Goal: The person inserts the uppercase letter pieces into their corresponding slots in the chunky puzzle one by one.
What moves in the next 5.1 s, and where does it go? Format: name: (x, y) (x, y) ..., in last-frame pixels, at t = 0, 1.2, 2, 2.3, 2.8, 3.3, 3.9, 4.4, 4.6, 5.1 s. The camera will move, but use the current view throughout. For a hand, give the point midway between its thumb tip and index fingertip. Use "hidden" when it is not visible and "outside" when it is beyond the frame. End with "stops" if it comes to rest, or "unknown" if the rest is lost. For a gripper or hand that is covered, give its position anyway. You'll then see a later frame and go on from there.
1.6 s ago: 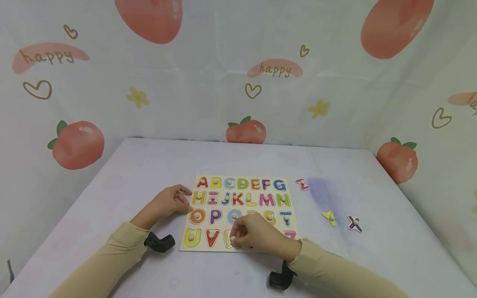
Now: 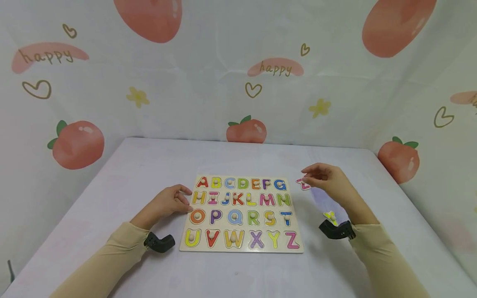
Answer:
purple letter X piece: hidden (354, 223) (324, 199) (279, 214) (257, 237) stops
right hand: (301, 178) (353, 224) (322, 202) (278, 216) (255, 237) (252, 241) (265, 219) (309, 197) (321, 206) (330, 220)

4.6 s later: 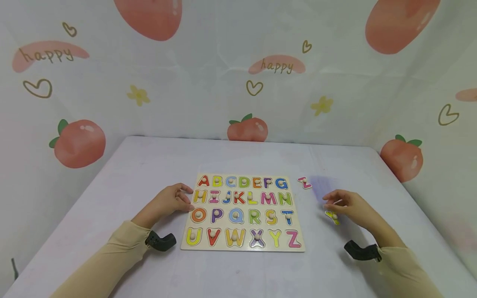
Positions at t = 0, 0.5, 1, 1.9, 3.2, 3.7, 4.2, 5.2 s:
yellow letter Y piece: (332, 217) (331, 216) (320, 210) (274, 238) stops
pink letter Z piece: (304, 183) (304, 183) (304, 183) (304, 183) (304, 183) (304, 182) (304, 184) (295, 238)
right hand: (323, 205) (332, 219) (319, 217) (274, 241) (302, 180) (302, 182) (303, 185) (293, 239)

